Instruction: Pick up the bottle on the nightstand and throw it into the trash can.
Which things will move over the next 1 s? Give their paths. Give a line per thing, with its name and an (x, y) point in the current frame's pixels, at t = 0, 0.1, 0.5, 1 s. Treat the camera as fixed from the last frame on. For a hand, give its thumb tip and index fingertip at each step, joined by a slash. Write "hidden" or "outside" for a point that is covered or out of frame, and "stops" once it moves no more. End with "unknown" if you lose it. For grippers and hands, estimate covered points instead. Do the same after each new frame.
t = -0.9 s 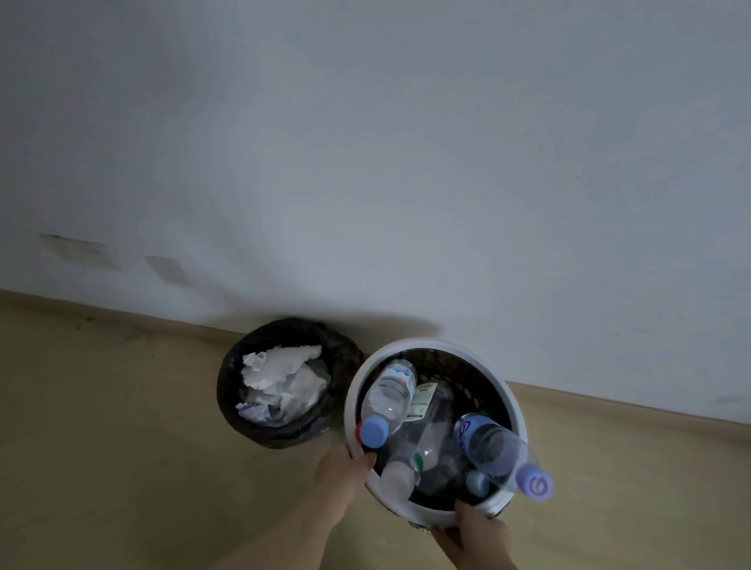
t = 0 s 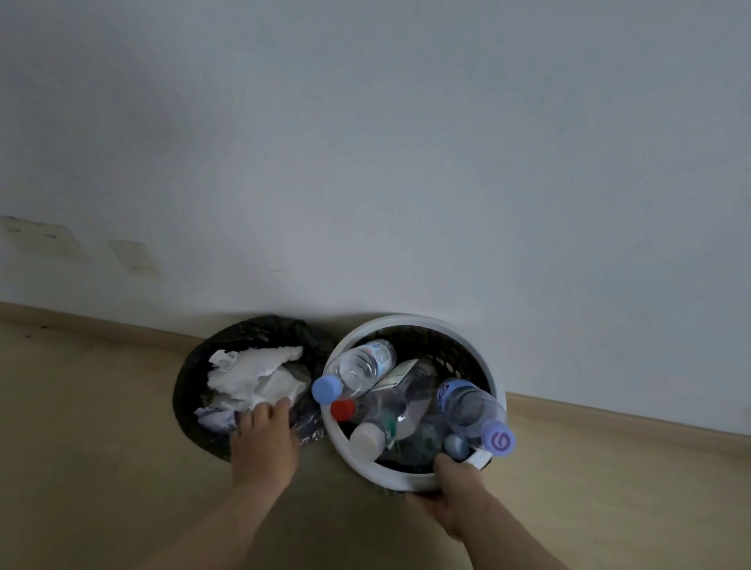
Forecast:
black-lined trash can with crumpled paper: (253, 387) (252, 387) (267, 383) (269, 389)
left hand: (294, 422)/(285, 399) (284, 432)/(281, 400) (283, 430)/(289, 418) (297, 437)/(297, 412)

